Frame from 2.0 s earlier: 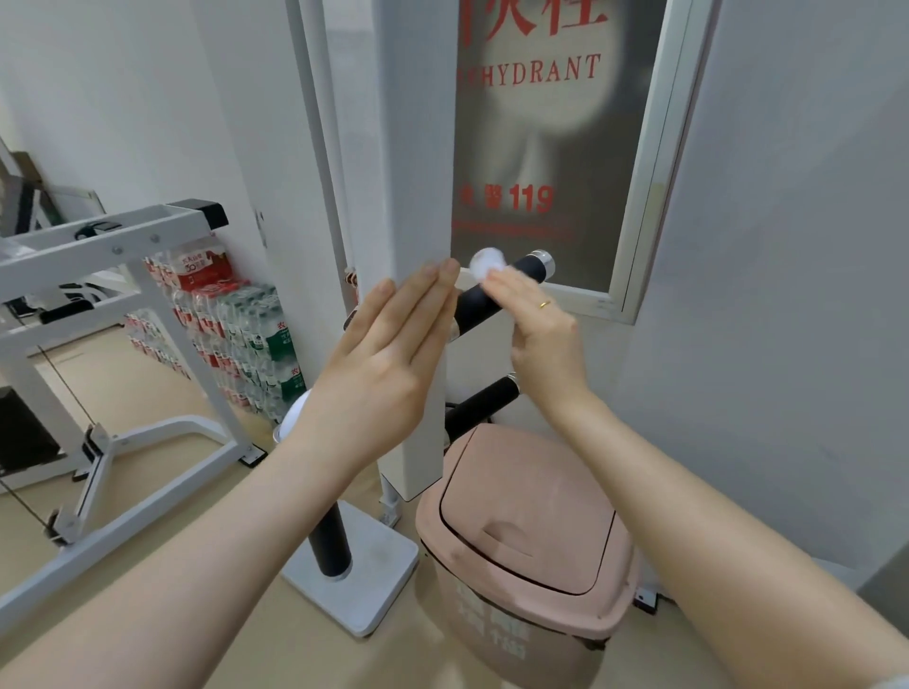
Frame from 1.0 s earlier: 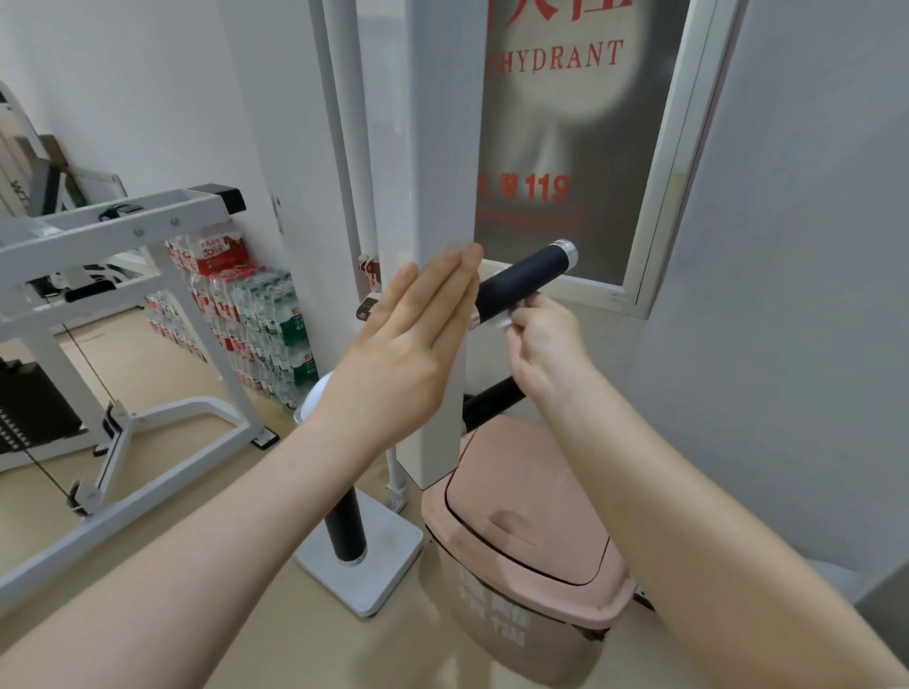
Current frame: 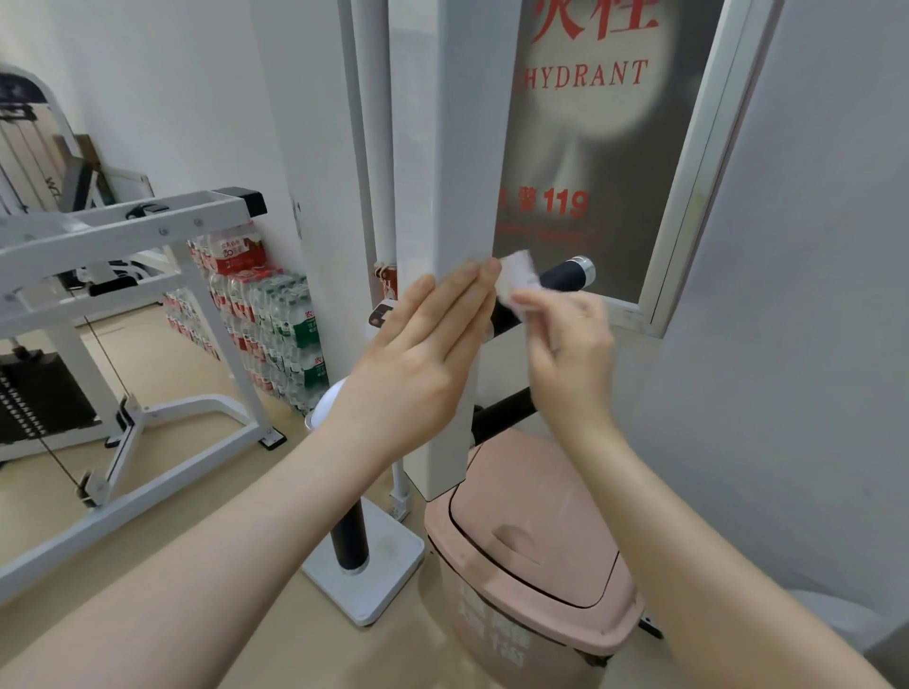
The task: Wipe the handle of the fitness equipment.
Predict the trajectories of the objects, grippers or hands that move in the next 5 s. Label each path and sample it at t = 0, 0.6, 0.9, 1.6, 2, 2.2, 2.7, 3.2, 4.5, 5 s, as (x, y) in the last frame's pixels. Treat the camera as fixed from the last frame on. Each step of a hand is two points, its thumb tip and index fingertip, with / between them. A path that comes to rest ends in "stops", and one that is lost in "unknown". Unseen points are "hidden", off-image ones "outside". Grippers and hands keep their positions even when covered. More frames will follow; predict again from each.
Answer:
white wet wipe: (517, 277) (515, 264) (536, 256) (519, 264) (508, 269) (573, 251) (553, 282) (544, 319) outside hidden
left hand: (455, 318)/(481, 276) (441, 314)/(475, 267) (444, 321)/(480, 271) (446, 324)/(482, 271) (448, 325)/(482, 272) (444, 325)/(481, 272) (442, 326)/(479, 274) (440, 322)/(475, 268) outside/(600, 619) unknown
right hand: (533, 309)/(509, 294) (550, 284)/(522, 278) (560, 283)/(533, 272) (537, 344)/(481, 305) (549, 318)/(509, 282) (606, 305)/(563, 254) (556, 310)/(554, 290) (531, 324)/(532, 303) outside unknown

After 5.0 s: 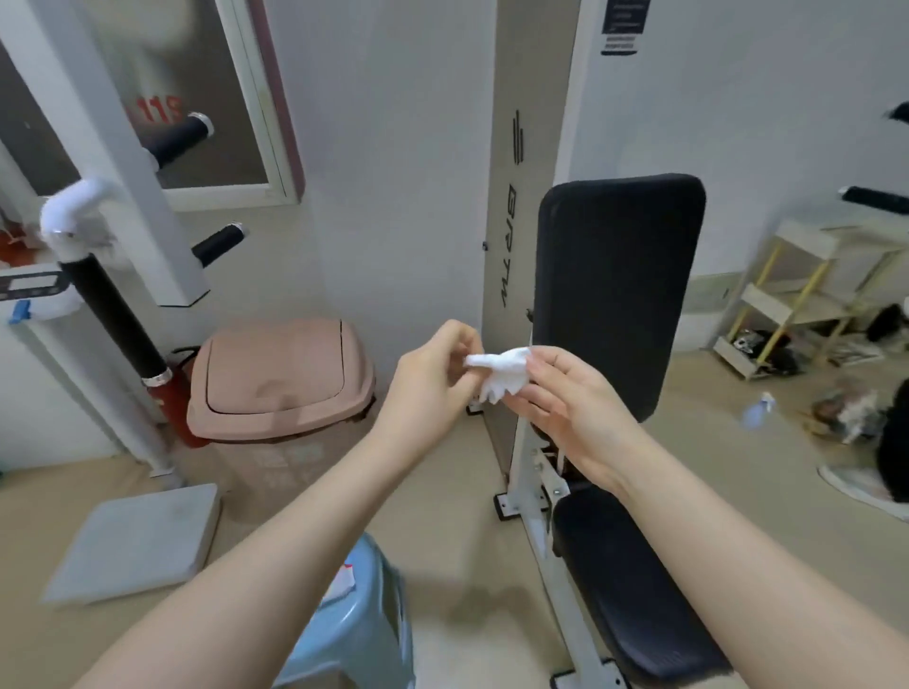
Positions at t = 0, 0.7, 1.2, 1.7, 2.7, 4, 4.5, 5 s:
white wet wipe: (501, 372) outside outside outside outside outside outside outside
left hand: (479, 366)/(480, 364) outside outside outside outside outside outside outside
right hand: (522, 361)/(502, 360) outside outside outside outside outside outside outside

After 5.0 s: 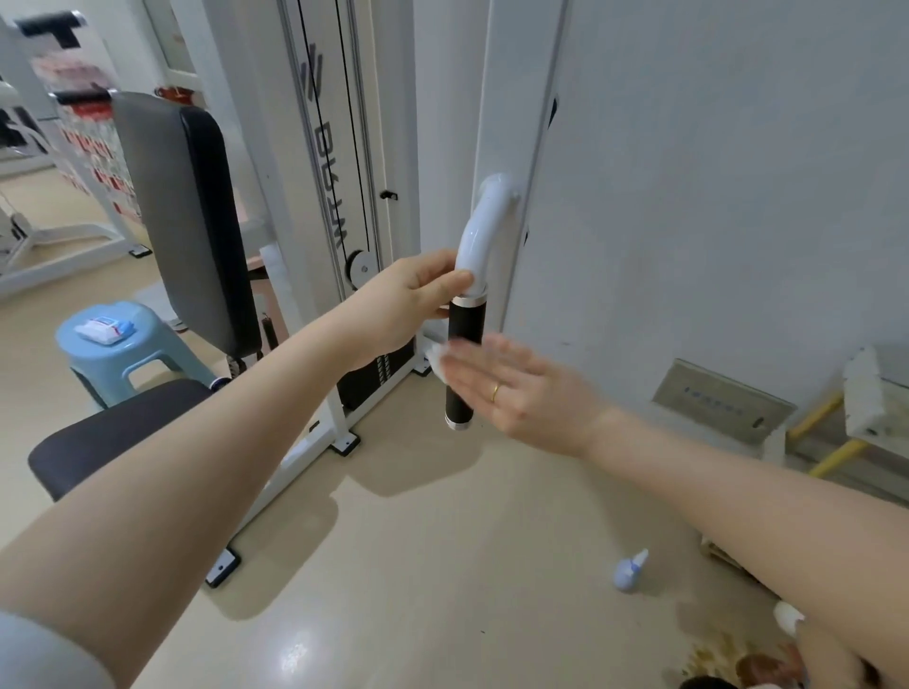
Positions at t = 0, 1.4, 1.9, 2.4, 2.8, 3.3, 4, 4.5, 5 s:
white wet wipe: (438, 361) (435, 346) (452, 377) (460, 349) (433, 381) (437, 386) (468, 374) (465, 336) (490, 277)
left hand: (467, 275)/(489, 279) (423, 262)/(438, 268) (462, 273)/(475, 273) (447, 270)/(460, 269) (473, 270)/(476, 283) (463, 274)/(481, 276) (471, 268)/(469, 271) (456, 259)/(471, 145) (474, 202)/(530, 119)
right hand: (479, 371)/(453, 350) (434, 351)/(420, 346) (435, 379)/(442, 381) (451, 352)/(447, 353) (449, 325)/(432, 340) (463, 392)/(452, 396) (460, 367)/(446, 363) (474, 324)/(460, 326) (502, 259)/(471, 257)

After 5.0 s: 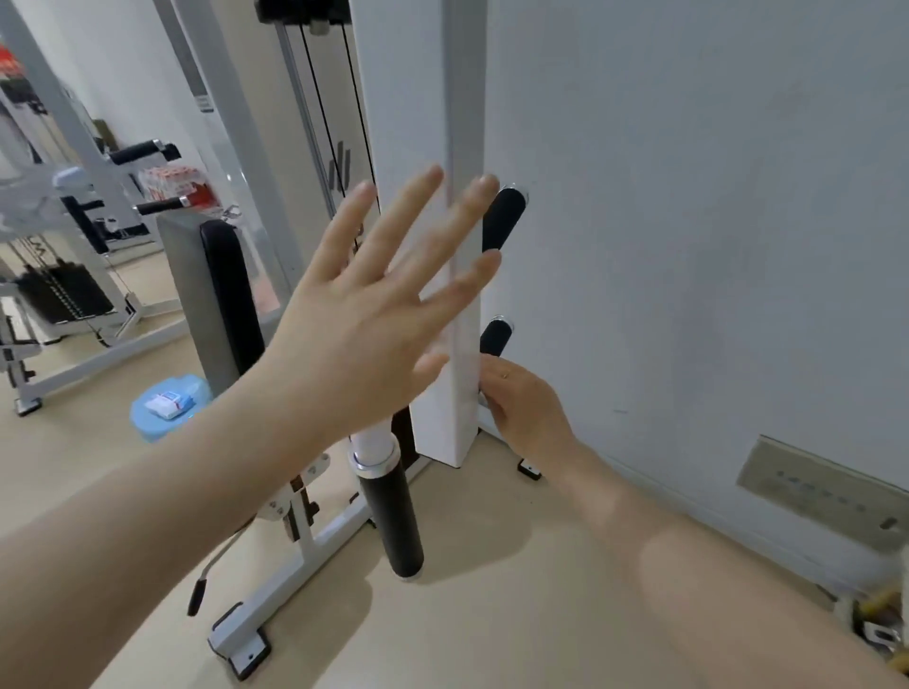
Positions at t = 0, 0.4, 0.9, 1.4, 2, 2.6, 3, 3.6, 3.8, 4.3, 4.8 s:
white wet wipe: (477, 399) (501, 345) (504, 330) (492, 341) (466, 332) (441, 323) (438, 371) (434, 386) (449, 355) (440, 337) (431, 321)
left hand: (424, 344)/(479, 249) (496, 319)/(486, 224) (499, 274)/(488, 242) (476, 285)/(462, 289) (448, 329)/(445, 286) (421, 305)/(414, 274) (415, 299)/(412, 274) (415, 290)/(412, 288) (414, 284)/(404, 294) (414, 282)/(408, 293) (408, 297)/(408, 302)
right hand: (491, 379)/(458, 372) (522, 374)/(487, 367) (539, 361)/(513, 337) (527, 376)/(501, 343) (479, 383)/(449, 367) (460, 360)/(450, 329) (432, 372)/(420, 361) (432, 384)/(422, 372) (457, 360)/(442, 346) (436, 360)/(427, 362) (455, 316)/(437, 319)

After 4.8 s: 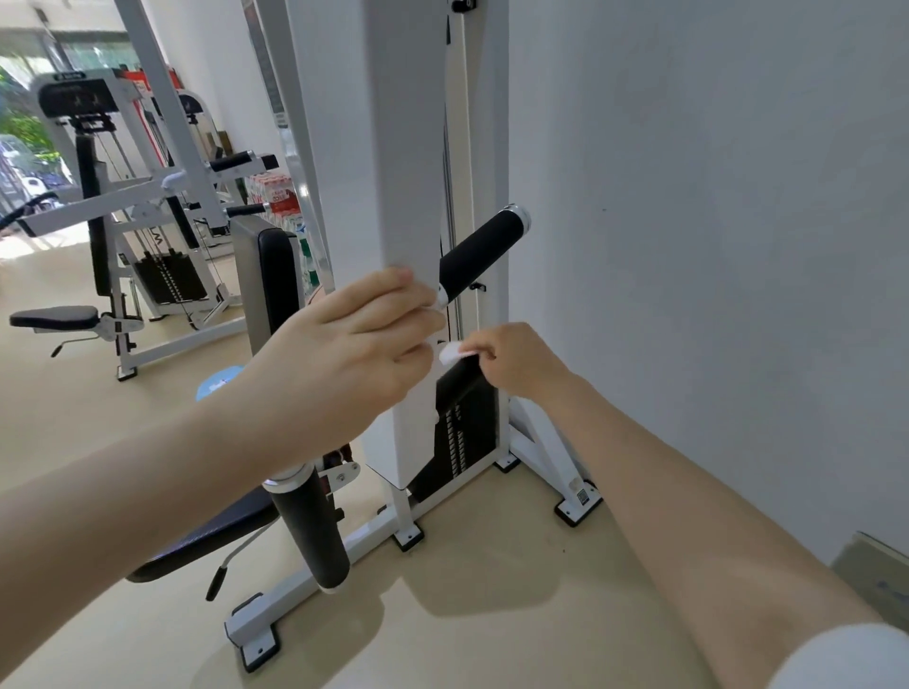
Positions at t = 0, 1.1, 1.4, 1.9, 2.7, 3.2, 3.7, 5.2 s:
white wet wipe: (453, 354) (477, 246) (460, 255) (454, 249) (509, 239) (450, 270) (502, 233) (455, 312)
left hand: (403, 336)/(409, 339) (392, 308)/(398, 237) (402, 315)/(351, 180) (408, 323)/(362, 190) (402, 307)/(356, 183) (396, 304)/(352, 182) (402, 310)/(357, 183) (404, 306)/(356, 187)
right hand: (479, 352)/(461, 352) (494, 263)/(484, 235) (488, 271)/(473, 240) (472, 272)/(451, 257) (509, 250)/(500, 220) (455, 255)/(440, 245) (506, 238)/(503, 202) (454, 311)/(452, 301)

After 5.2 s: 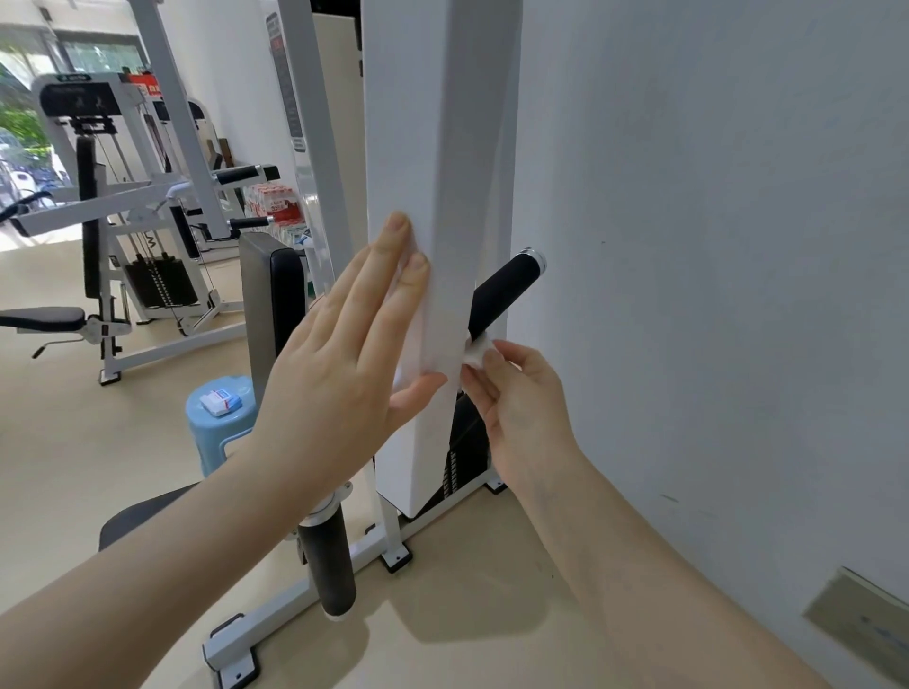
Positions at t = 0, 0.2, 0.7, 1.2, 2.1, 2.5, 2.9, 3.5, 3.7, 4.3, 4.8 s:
white wet wipe: (479, 352) (488, 345) (478, 321) (519, 280) (513, 300) (506, 282) (502, 282) (517, 351) (513, 350) (526, 418) (525, 435)
left hand: (443, 354)/(408, 245) (445, 356)/(411, 245) (441, 356)/(410, 245) (456, 368)/(425, 253) (459, 371)/(430, 256) (453, 368)/(424, 253) (458, 371)/(430, 256) (467, 376)/(437, 258) (470, 381)/(442, 258) (449, 402)/(461, 285) (474, 480)/(459, 330)
right hand: (478, 351)/(476, 341) (511, 347)/(507, 344) (477, 303)/(478, 303) (533, 263)/(516, 271) (536, 300)/(517, 286) (505, 312)/(489, 292) (519, 299)/(503, 285) (506, 357)/(504, 344) (485, 356)/(478, 334) (547, 439)/(527, 419) (542, 468)/(519, 430)

